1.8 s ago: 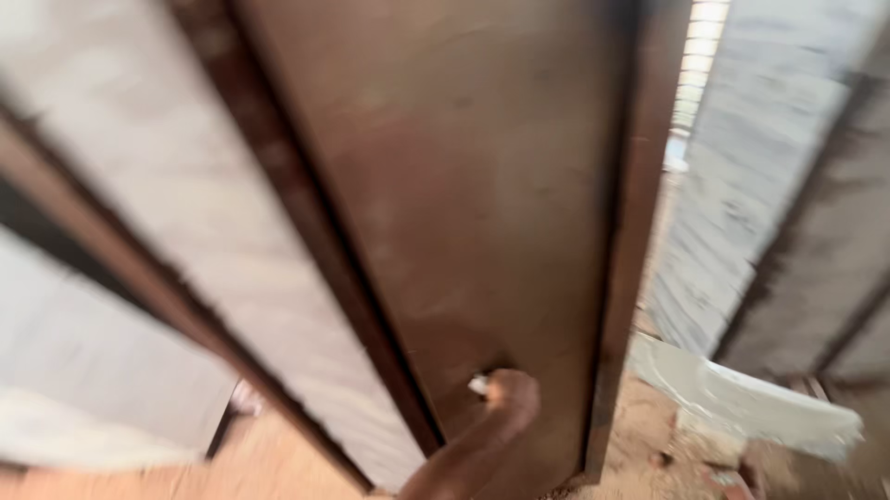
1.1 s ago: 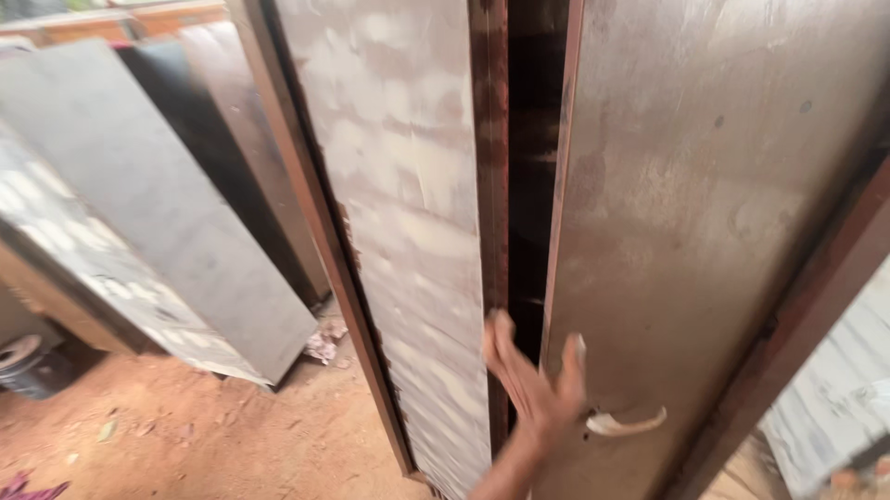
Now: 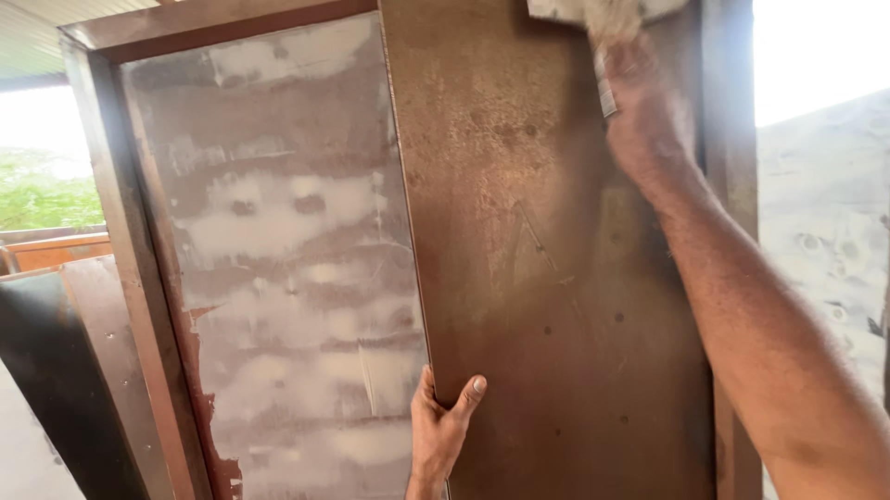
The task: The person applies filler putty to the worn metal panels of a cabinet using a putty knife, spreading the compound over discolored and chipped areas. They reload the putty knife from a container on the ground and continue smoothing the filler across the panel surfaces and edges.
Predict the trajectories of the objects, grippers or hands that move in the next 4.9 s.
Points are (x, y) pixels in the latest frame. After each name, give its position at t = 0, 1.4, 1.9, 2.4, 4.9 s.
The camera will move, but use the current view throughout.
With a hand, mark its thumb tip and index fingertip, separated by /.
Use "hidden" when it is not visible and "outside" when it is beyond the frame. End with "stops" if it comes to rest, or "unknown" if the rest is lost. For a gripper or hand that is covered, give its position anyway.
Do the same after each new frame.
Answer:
wide putty knife: (609, 19) hidden hidden (470, 42) (414, 93)
brown metal cabinet door: (563, 306) (575, 331) (582, 334) (578, 351) (593, 379)
left hand: (483, 382)/(468, 367) (497, 383)/(477, 364) (507, 388)/(486, 361) (527, 386)/(506, 365) (523, 391)/(504, 381)

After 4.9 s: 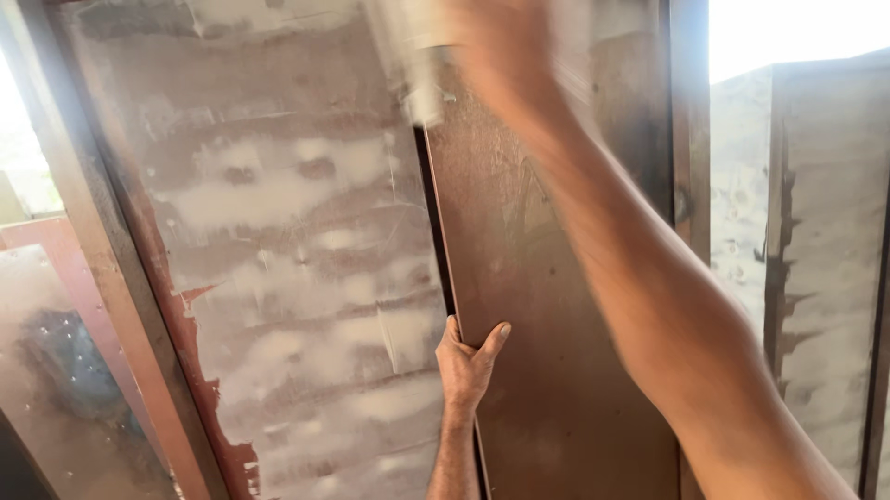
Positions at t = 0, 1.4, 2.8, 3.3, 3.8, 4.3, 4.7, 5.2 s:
wide putty knife: (414, 42) (582, 87) (499, 104) (393, 157) (662, 70) (584, 60) (520, 52) (390, 138)
brown metal cabinet door: (563, 306) (549, 284) (565, 274) (561, 289) (547, 299) (551, 291) (542, 300) (565, 292)
left hand: (506, 325)/(484, 321) (480, 334)/(464, 324) (492, 331)/(469, 328) (483, 340)/(469, 325) (473, 344)/(456, 333) (477, 344)/(460, 331) stops
right hand: outside (595, 165)/(581, 130) (441, 145)/(468, 113) (420, 207)/(423, 190) (709, 32)/(699, 54) unknown

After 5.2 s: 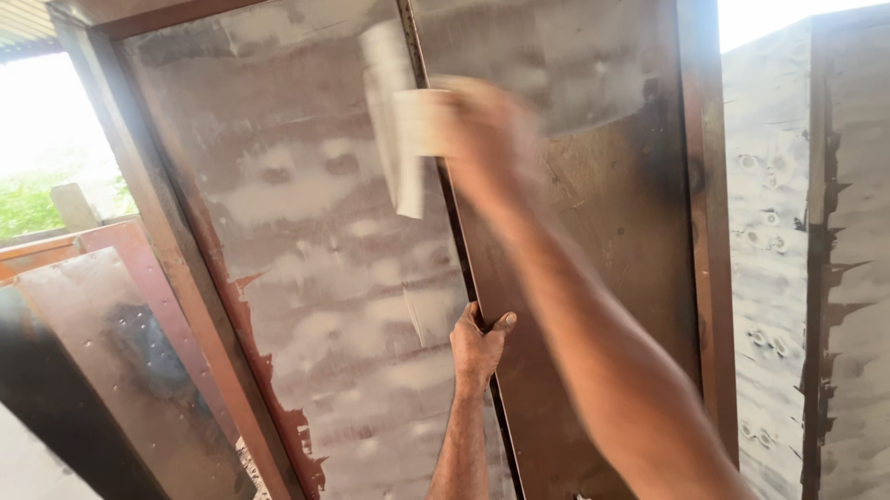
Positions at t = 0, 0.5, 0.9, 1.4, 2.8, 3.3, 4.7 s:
wide putty knife: (409, 122) (686, 401) (687, 382) (591, 162) (497, 199) (485, 243) (490, 163)
brown metal cabinet door: (591, 264) (556, 258) (545, 275) (548, 282) (584, 306) (591, 281) (601, 286)
left hand: (509, 315)/(495, 306) (482, 317)/(467, 308) (471, 335)/(461, 327) (476, 342)/(465, 332) (491, 367)/(477, 354) (496, 362)/(485, 346) (506, 368)/(494, 343)
right hand: (453, 104)/(446, 99) (694, 393)/(681, 367) (679, 414)/(675, 371) (585, 222)/(564, 186) (452, 199)/(501, 160) (505, 249)/(507, 230) (483, 169)/(481, 188)

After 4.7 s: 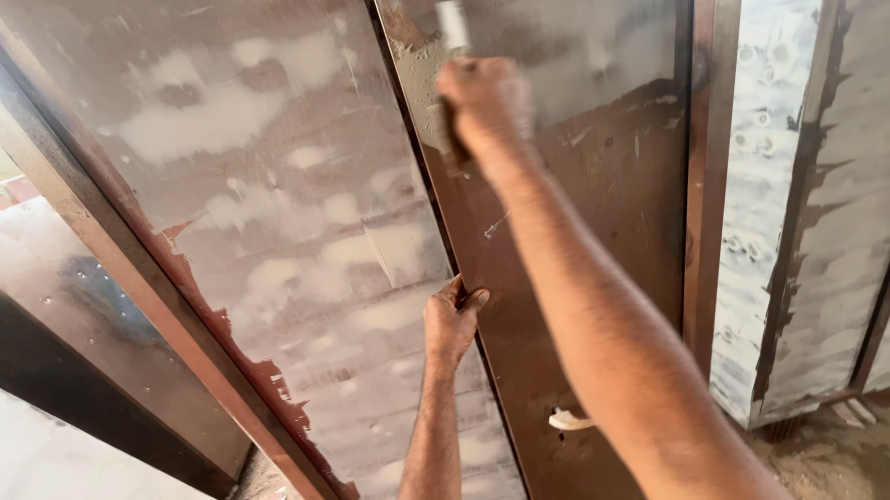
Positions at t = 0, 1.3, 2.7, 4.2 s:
wide putty knife: (453, 58) (594, 222) (423, 258) (454, 207)
brown metal cabinet door: (584, 201) (540, 241) (565, 253) (572, 253)
left hand: (484, 294)/(472, 269) (467, 327)/(459, 315) (493, 329)/(481, 309) (489, 341)/(480, 325)
right hand: (446, 67)/(446, 92) (579, 250)/(583, 206) (382, 280)/(407, 228) (447, 228)/(456, 219)

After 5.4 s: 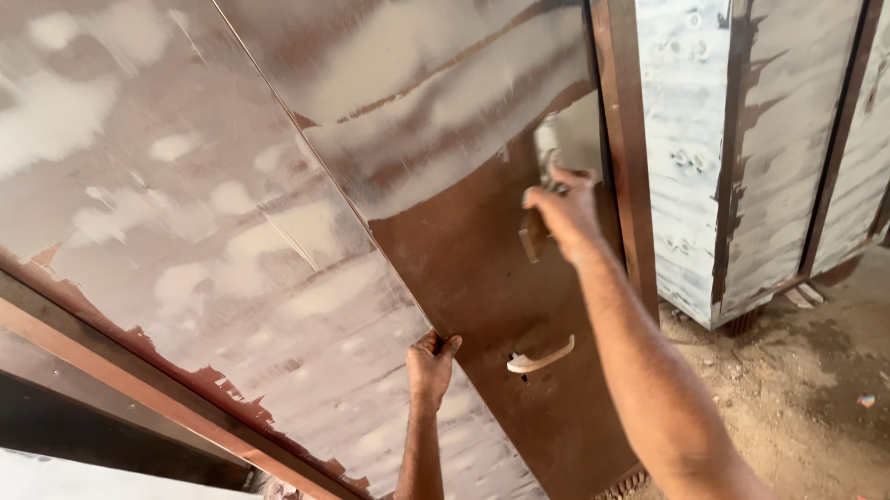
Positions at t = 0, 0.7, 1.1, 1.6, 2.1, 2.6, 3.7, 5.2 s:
wide putty knife: (547, 164) (410, 258) (490, 303) (585, 205) (590, 130) (499, 184) (681, 325) (558, 235)
brown metal cabinet door: (487, 208) (523, 227) (520, 201) (473, 197) (469, 191) (482, 209) (512, 228) (476, 225)
curved metal door handle: (541, 361) (541, 361) (541, 361) (541, 361) (541, 361) (541, 361) (539, 358) (329, 269)
left hand: (458, 338)/(454, 329) (472, 333)/(461, 315) (472, 340)/(444, 313) (451, 343)/(447, 329) (450, 340)/(445, 327) (458, 341)/(451, 331) (526, 367)/(524, 344) (341, 259)/(312, 212)
right hand: (524, 200)/(542, 173) (354, 275)/(408, 228) (495, 314)/(495, 279) (573, 233)/(585, 196) (579, 151)/(580, 121) (493, 218)/(501, 189) (667, 363)/(695, 313) (553, 290)/(566, 253)

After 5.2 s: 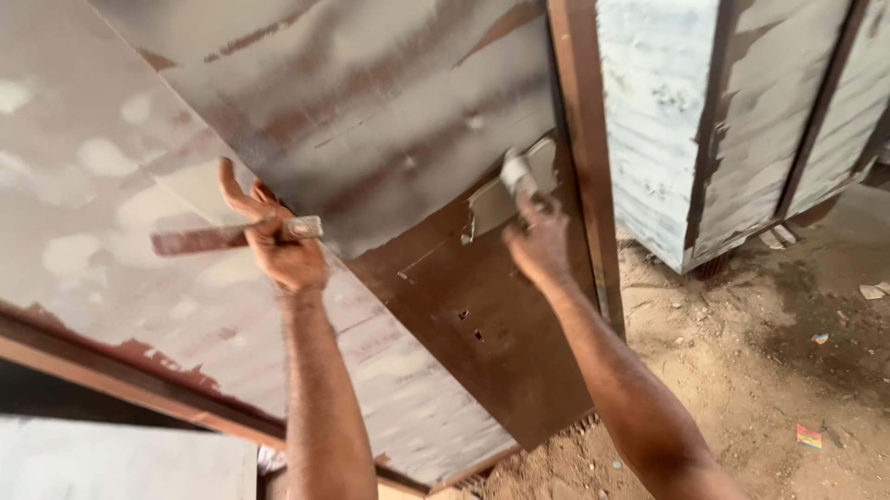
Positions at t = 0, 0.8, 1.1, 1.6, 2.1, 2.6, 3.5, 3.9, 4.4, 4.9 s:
wide putty knife: (520, 181) (457, 237) (402, 281) (505, 297) (569, 163) (540, 154) (411, 332) (535, 262) (534, 289) (570, 237)
brown metal cabinet door: (424, 174) (449, 175) (471, 190) (458, 163) (434, 147) (425, 158) (460, 164) (439, 165) (417, 184) (422, 174)
curved metal door handle: (234, 237) (276, 182) (287, 175) (293, 180) (250, 197) (258, 199) (295, 178) (316, 237) (275, 269) (280, 254)
left hand: (272, 218)/(235, 164) (306, 178)/(277, 145) (321, 176)/(287, 138) (315, 173)/(290, 136) (284, 183)/(265, 144) (293, 191)/(272, 154) (323, 170)/(300, 125) (339, 222)/(304, 187) (307, 251)/(282, 219) (311, 237)/(286, 206)
right hand: (514, 240)/(528, 200) (429, 277)/(456, 230) (349, 302)/(394, 259) (518, 302)/(510, 287) (556, 197)/(572, 162) (529, 178)/(538, 150) (417, 367)/(418, 329) (536, 297)/(520, 266) (524, 319)/(519, 282) (551, 265)/(557, 247)

